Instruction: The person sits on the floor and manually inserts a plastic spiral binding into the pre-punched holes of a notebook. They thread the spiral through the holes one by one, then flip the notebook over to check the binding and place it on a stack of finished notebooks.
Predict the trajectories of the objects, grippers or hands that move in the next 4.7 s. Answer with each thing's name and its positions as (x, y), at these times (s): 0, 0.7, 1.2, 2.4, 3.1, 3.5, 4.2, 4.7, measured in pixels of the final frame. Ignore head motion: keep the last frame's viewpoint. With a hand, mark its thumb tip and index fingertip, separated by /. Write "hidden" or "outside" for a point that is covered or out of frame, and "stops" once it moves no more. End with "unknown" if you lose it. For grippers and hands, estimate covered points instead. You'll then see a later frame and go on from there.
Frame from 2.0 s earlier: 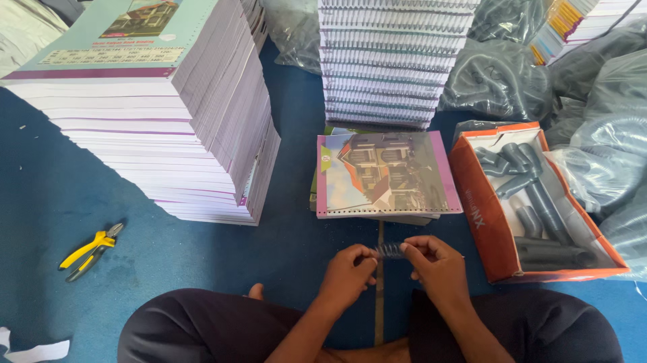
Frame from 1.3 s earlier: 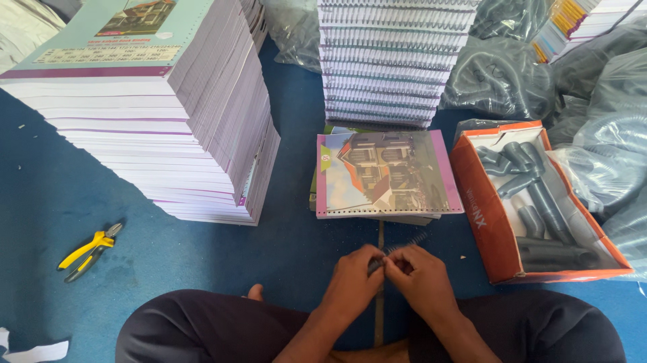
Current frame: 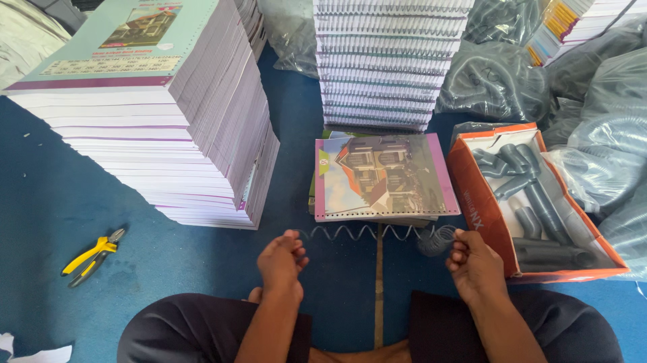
dark translucent plastic spiral coil: (399, 235) (388, 235) (375, 255) (360, 265) (322, 267) (265, 264) (258, 255) (262, 255)
left hand: (290, 235)/(297, 235) (251, 231)/(257, 233) (355, 245)/(361, 249) (339, 277)/(350, 261) (321, 246)/(323, 233) (307, 233)/(309, 237) (303, 219)/(304, 222) (305, 216)/(307, 221)
right hand: (459, 232)/(461, 239) (465, 233)/(467, 240) (390, 258)/(390, 263) (396, 255)/(395, 259) (347, 253)/(343, 246) (317, 233)/(313, 239) (311, 224)/(306, 225) (314, 221)/(310, 225)

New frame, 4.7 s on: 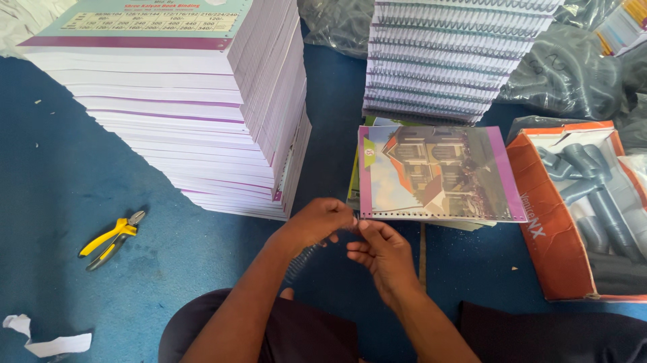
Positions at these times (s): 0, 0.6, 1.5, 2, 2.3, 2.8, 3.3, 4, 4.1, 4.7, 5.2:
dark translucent plastic spiral coil: (304, 256) (328, 249) stops
left hand: (354, 217)/(353, 221) (356, 210)/(362, 221) (361, 204)/(364, 220) (359, 205)/(363, 221) (360, 204)/(364, 218) (358, 204)/(365, 214) (358, 202)/(361, 218) (357, 204)/(361, 215) (359, 205)/(361, 218) stops

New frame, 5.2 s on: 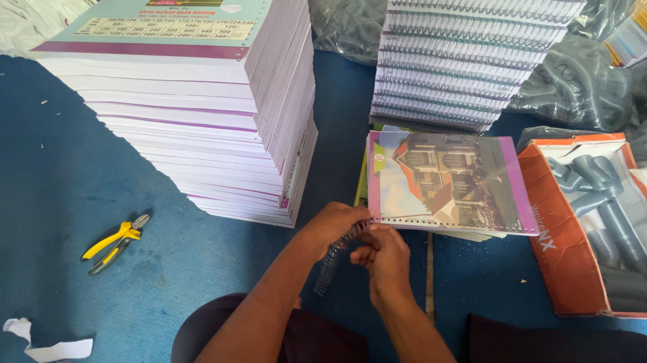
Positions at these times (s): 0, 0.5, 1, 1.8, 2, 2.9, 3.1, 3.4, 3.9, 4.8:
dark translucent plastic spiral coil: (336, 252) (336, 251) (336, 251) (336, 252) (336, 253) (366, 271) stops
purple-edged punched notebook with house cover: (448, 180) (446, 180) (444, 180) (443, 182) (443, 182) (447, 181) (448, 185) (447, 185) (453, 180) (477, 148)
left hand: (369, 211)/(371, 227) (368, 210)/(371, 223) (365, 208)/(369, 223) (366, 214)/(366, 225) (368, 212)/(369, 223) (378, 205)/(375, 210) (379, 205)/(378, 207) (376, 208)/(373, 199) (387, 181)/(386, 185) (391, 160)/(389, 139)
right hand: (374, 226)/(364, 230) (374, 227)/(364, 229) (369, 225)/(360, 229) (370, 231)/(363, 234) (376, 231)/(370, 231) (521, 212)/(523, 212) (528, 196)/(543, 195) (518, 195)/(511, 201) (517, 185)/(513, 191) (538, 179)/(540, 159)

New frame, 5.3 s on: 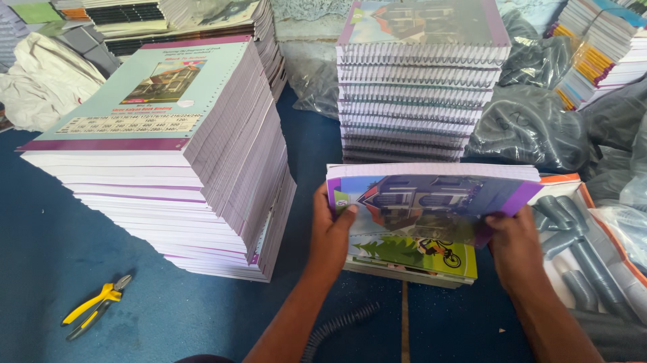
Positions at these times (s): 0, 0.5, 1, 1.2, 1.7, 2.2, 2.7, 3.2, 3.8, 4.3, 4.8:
purple-edged punched notebook with house cover: (427, 204) (425, 201) (417, 199) (415, 200) (426, 175) (450, 167) (448, 184) (443, 186) (436, 235) (416, 236) (400, 238)
left hand: (354, 207)/(342, 182) (354, 203)/(349, 190) (357, 205)/(352, 193) (356, 203)/(351, 194) (359, 198)/(351, 182) (394, 171)/(385, 156) (400, 190)/(381, 171) (398, 193)/(390, 190) (415, 255)/(407, 250) (405, 265)/(397, 267) (398, 269)/(395, 271)
right hand: (489, 218)/(486, 202) (494, 209)/(504, 188) (416, 186)/(404, 118) (415, 187)/(407, 167) (454, 158)/(444, 146) (497, 181)/(487, 164) (482, 200)/(480, 183) (479, 190)/(480, 179) (445, 198)/(443, 175) (408, 205)/(399, 183) (396, 207)/(378, 181)

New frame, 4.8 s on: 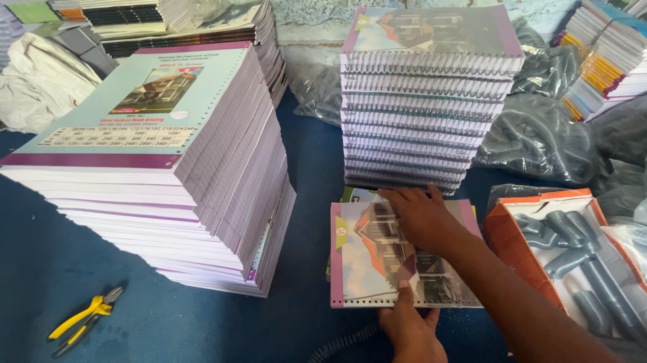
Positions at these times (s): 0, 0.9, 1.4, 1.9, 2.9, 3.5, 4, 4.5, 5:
dark translucent plastic spiral coil: (342, 344) (342, 344) (342, 344) (342, 344) (354, 336) (295, 332) (300, 321) (277, 327) (284, 322)
left hand: (403, 286)/(400, 287) (314, 305)/(309, 309) (339, 280)/(333, 282) (336, 291)/(334, 285) (362, 352)/(347, 319) (299, 343)/(307, 324) (301, 327)/(309, 320) (314, 307)/(324, 306) (327, 291)/(323, 305)
right hand: (402, 221)/(384, 193) (465, 243)/(468, 221) (493, 289)/(498, 270) (488, 294)/(489, 278) (483, 294)/(486, 292) (444, 308)/(446, 303) (336, 337)/(336, 329) (334, 323)/(330, 322) (334, 315)/(323, 316)

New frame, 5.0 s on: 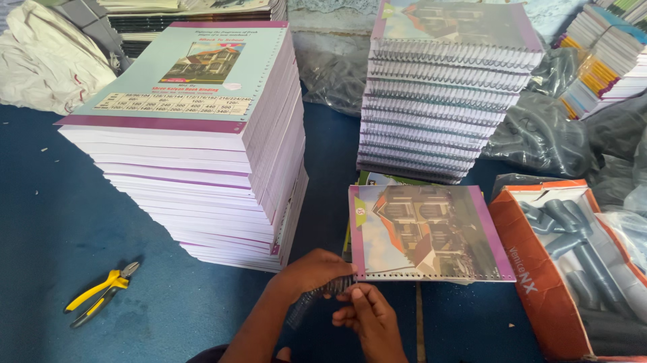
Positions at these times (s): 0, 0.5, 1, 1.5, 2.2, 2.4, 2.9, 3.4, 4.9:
right hand: (359, 291)/(346, 292) (359, 286)/(346, 289) (358, 284)/(346, 291) (358, 280)/(347, 291) stops

